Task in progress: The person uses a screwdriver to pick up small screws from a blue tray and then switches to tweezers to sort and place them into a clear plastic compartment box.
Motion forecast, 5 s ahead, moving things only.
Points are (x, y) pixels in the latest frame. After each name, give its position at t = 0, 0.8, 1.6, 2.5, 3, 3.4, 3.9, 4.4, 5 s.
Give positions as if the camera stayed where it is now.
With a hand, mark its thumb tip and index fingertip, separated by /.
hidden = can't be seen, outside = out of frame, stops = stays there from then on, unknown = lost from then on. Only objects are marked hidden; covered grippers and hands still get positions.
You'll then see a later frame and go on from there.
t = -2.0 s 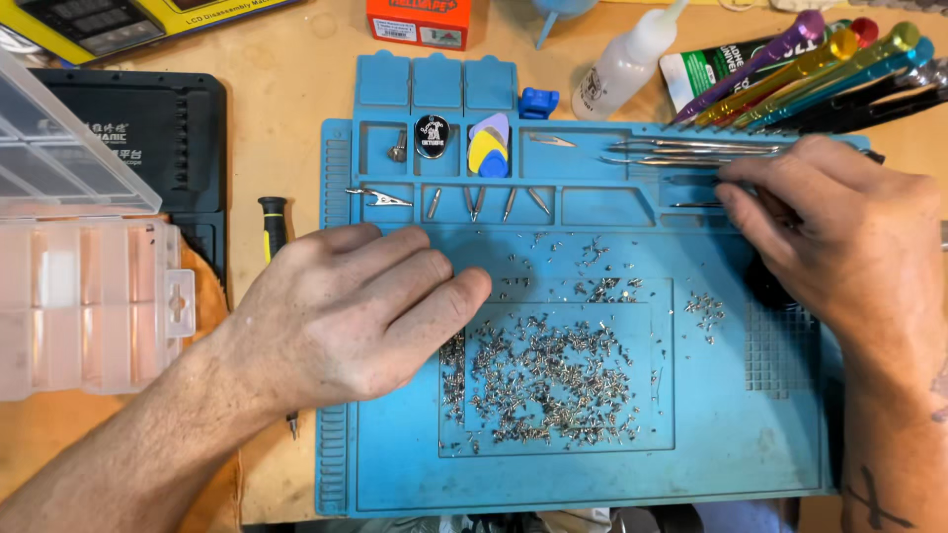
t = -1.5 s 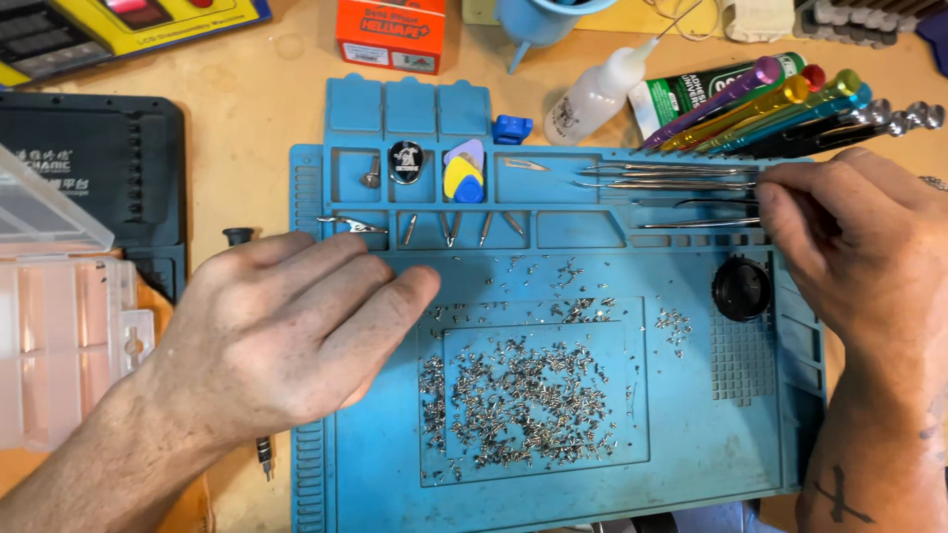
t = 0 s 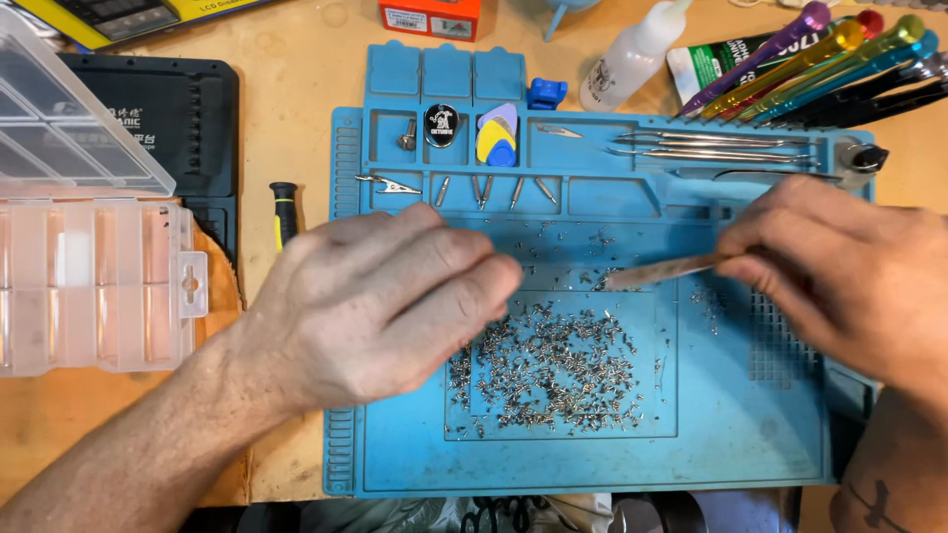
curved metal tweezers: (678, 268) (556, 306) (560, 295) (567, 293) (573, 291) (571, 290) (572, 287) (568, 286) (560, 286)
left hand: (504, 270)/(498, 271) (548, 297)/(533, 296) (545, 295)/(539, 286) (554, 294)/(549, 275) (560, 294)/(555, 282) (561, 291)/(557, 279) (564, 288)/(558, 278) (560, 286)/(555, 281) (557, 293)/(555, 278)
right hand: (726, 260)/(724, 247) (666, 231)/(655, 232) (660, 223)/(659, 229) (779, 243)/(789, 241) (746, 247)/(764, 247) (724, 248)/(740, 252) (724, 243)/(740, 250) (726, 245)/(745, 251) (626, 313)/(634, 279)

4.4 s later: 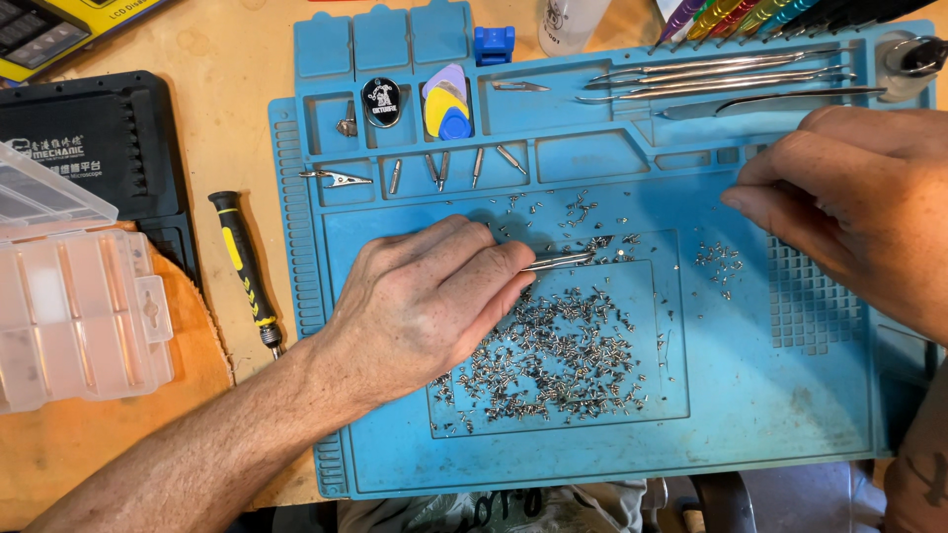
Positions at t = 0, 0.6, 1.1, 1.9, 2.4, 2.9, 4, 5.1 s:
curved metal tweezers: (538, 264) (520, 268) (494, 264) (496, 280) (519, 328) hidden hidden (553, 352)
clear plastic compartment box: (62, 301) (62, 301) (62, 301) (62, 301) (62, 301) (62, 301) (96, 242) (381, 112)
left hand: (526, 266)/(521, 260) (514, 278)/(514, 260) (480, 272)/(486, 268) (471, 291)/(487, 273) (504, 324)/(502, 310) (566, 339)/(575, 324) (513, 349)/(539, 352) (475, 313)/(498, 332)
right hand: (733, 190)/(757, 194) (604, 288)/(610, 249) (650, 272)/(638, 282) (642, 296)/(634, 286) (635, 282)/(627, 270) (324, 293)/(306, 271) (149, 317)/(57, 271) (610, 130)/(617, 77)

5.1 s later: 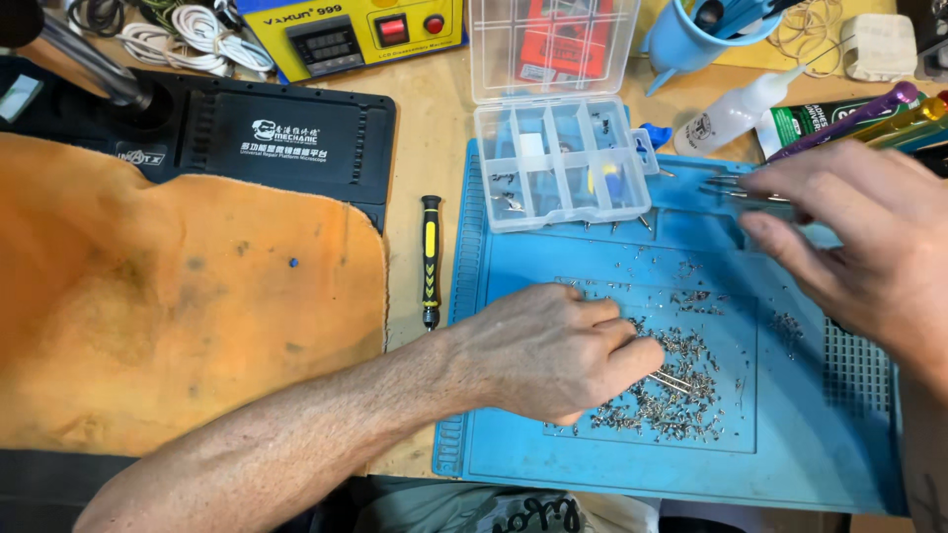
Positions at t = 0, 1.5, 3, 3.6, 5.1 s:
curved metal tweezers: (662, 379) (666, 368) (649, 327) (658, 303) (685, 346)
left hand: (590, 339)/(616, 356) (606, 331)/(633, 344) (642, 333)/(620, 320) (654, 307)/(644, 291) (677, 357)/(652, 333)
right hand: (740, 220)/(748, 186) (740, 228)/(746, 227) (722, 230)/(770, 250) (725, 224)/(776, 256) (762, 283)/(742, 326)

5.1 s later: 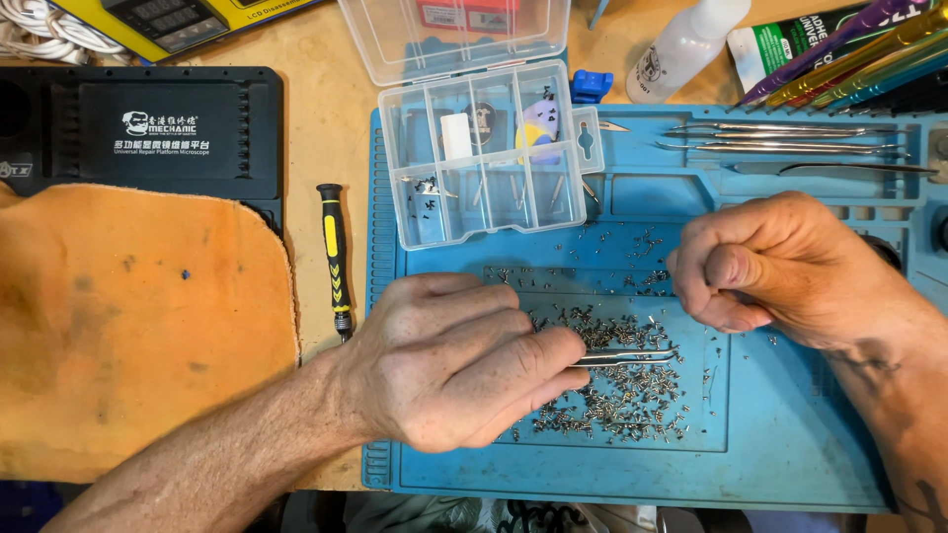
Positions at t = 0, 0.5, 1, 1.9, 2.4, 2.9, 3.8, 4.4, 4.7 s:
curved metal tweezers: (600, 358) (610, 372) (603, 362) (599, 271) (616, 280) (626, 284) (620, 307) (641, 367) (618, 369)
left hand: (589, 372)/(563, 342) (609, 373)/(560, 359) (597, 358)/(548, 354) (590, 284)/(580, 263) (605, 288)/(599, 271) (610, 295)/(604, 273) (603, 322)/(588, 294) (609, 370)/(605, 350) (584, 364)/(581, 356)
right hand: (708, 268)/(695, 314) (649, 206)/(663, 203) (619, 60)/(634, 72) (700, 196)/(709, 203) (707, 182)/(720, 199) (705, 225)/(711, 243) (731, 252)/(704, 284) (637, 163)/(641, 178) (637, 96)/(625, 103)

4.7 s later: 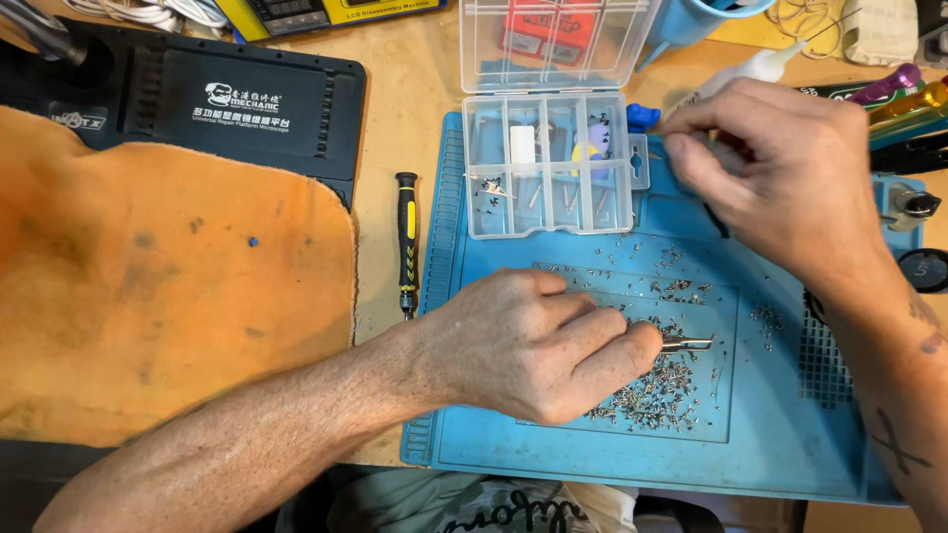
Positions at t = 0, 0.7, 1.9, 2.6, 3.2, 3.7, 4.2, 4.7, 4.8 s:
curved metal tweezers: (670, 343) (657, 298) (651, 280) (675, 322) (641, 294) (653, 290) stops
left hand: (642, 338)/(633, 334) (647, 307)/(643, 288) (637, 289)/(635, 266) (661, 326)/(654, 301) (634, 299)/(628, 283) (644, 303)/(646, 280) stops
right hand: (678, 129)/(668, 133) (719, 198)/(724, 216) (700, 301)/(654, 284) (677, 230)/(676, 225) (711, 213)/(716, 210) (697, 216)/(697, 221) stops

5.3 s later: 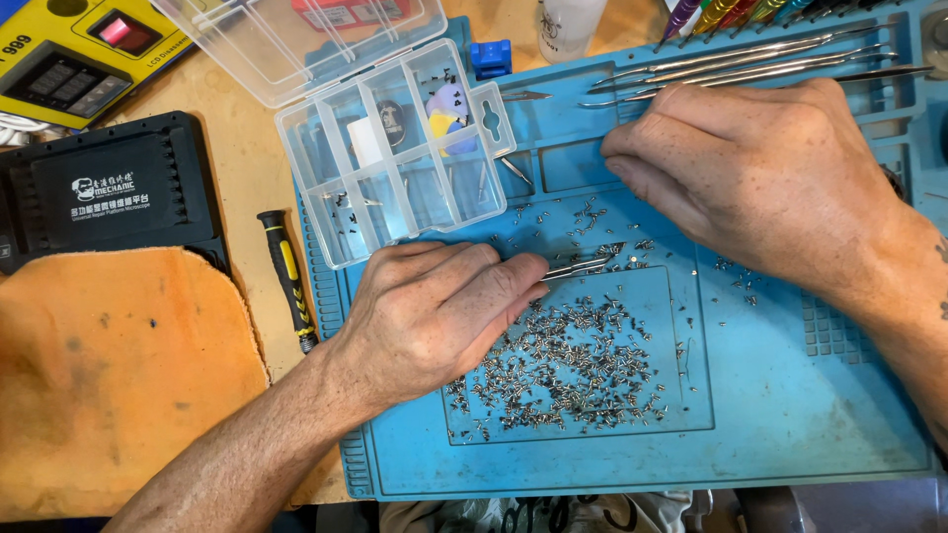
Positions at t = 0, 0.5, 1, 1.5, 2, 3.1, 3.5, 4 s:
curved metal tweezers: (554, 274) (537, 265) (377, 137) (519, 251) (584, 273) (475, 283) (456, 275) (202, 184)
left hand: (547, 285)/(538, 265) (524, 279)/(520, 250) (356, 155)/(358, 142) (507, 267)/(498, 237) (573, 286)/(567, 264) (454, 289)/(472, 259) (438, 278)/(458, 253) (163, 182)/(196, 167)
right hand: (618, 146)/(624, 154) (615, 151)/(621, 159) (609, 140)/(619, 143) (619, 144)/(622, 146) (609, 148)/(624, 147) (616, 145)/(614, 141) (613, 152)/(612, 141) (621, 140)/(619, 129)

